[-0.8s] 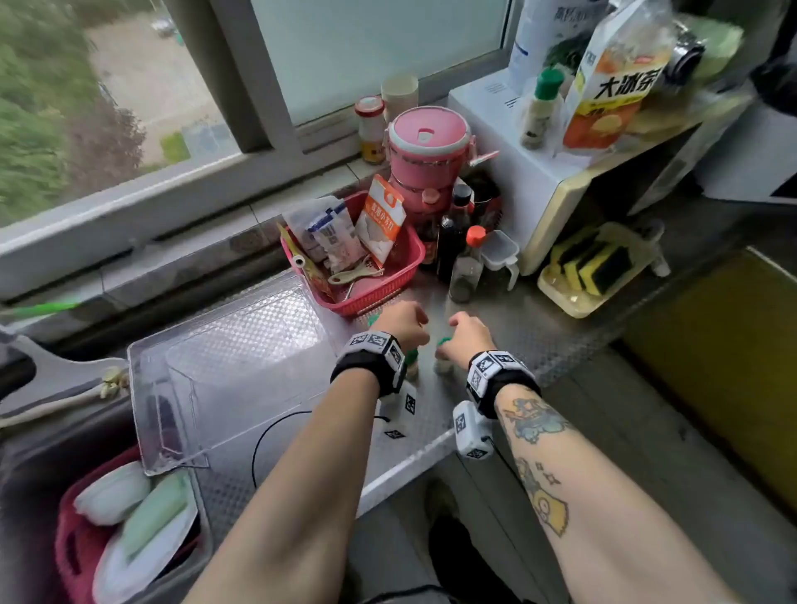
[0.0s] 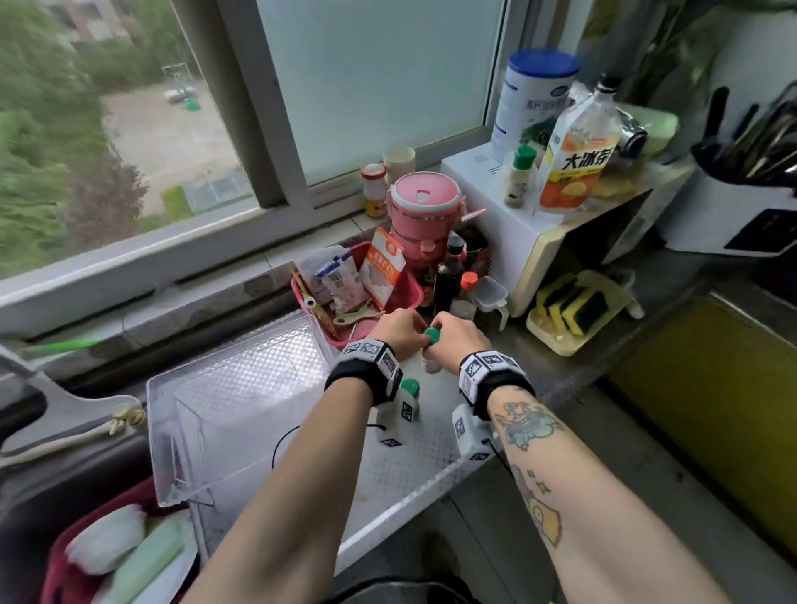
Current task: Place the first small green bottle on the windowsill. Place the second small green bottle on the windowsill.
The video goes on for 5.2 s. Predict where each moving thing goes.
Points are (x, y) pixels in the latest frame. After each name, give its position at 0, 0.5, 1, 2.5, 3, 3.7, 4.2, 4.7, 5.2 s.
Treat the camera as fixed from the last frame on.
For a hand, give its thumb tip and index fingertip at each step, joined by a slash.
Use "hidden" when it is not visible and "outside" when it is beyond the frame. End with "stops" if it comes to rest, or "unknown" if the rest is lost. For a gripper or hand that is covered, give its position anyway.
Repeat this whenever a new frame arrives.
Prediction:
small green-capped spice bottle: (431, 347) (275, 312) (284, 321) stops
small green-capped spice bottle: (410, 397) hidden hidden (409, 389) (402, 366) (254, 339) (256, 334) (265, 333) (257, 335)
left hand: (429, 338)/(426, 334) (273, 299)/(272, 307) (273, 312)/(277, 314) (406, 388)/(400, 379) (405, 370)/(395, 355) (248, 345)/(241, 329) (247, 334)/(239, 324) (249, 332)/(245, 320) (237, 322)/(233, 310)
right hand: (427, 352)/(432, 336) (270, 315)/(280, 295) (275, 323)/(282, 303) (407, 401)/(410, 383) (403, 378)/(404, 358) (249, 353)/(250, 329) (249, 338)/(248, 313) (260, 336)/(258, 313) (280, 324)/(286, 287)

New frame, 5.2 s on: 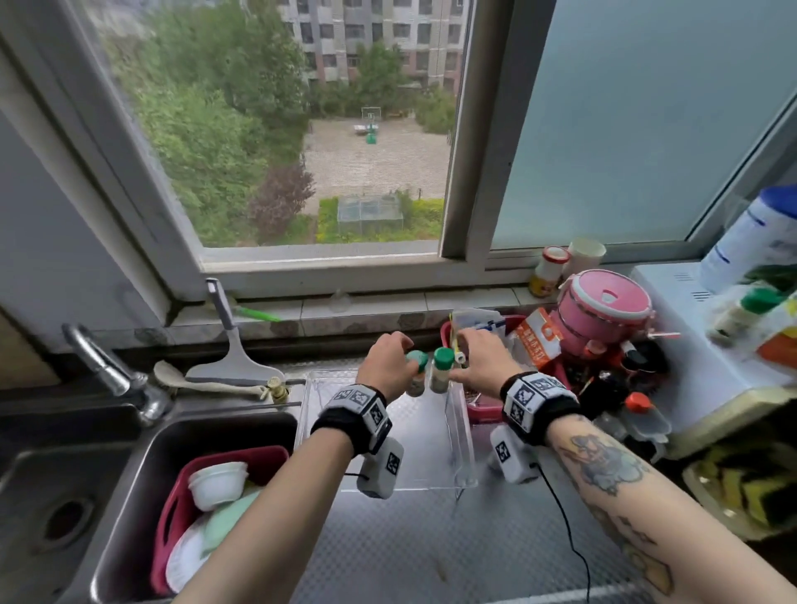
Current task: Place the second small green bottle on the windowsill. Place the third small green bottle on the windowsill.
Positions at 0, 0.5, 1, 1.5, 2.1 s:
small green-capped spice bottle: (505, 450) (505, 450) (511, 444) (517, 401) (392, 381)
left hand: (413, 358)/(410, 345) (531, 425)/(520, 417) (517, 444)/(512, 444) (531, 402)/(522, 391) (400, 373)/(392, 366)
right hand: (445, 374)/(458, 341) (515, 438)/(528, 412) (509, 457)/(510, 441) (519, 417)/(524, 401) (394, 384)/(398, 367)

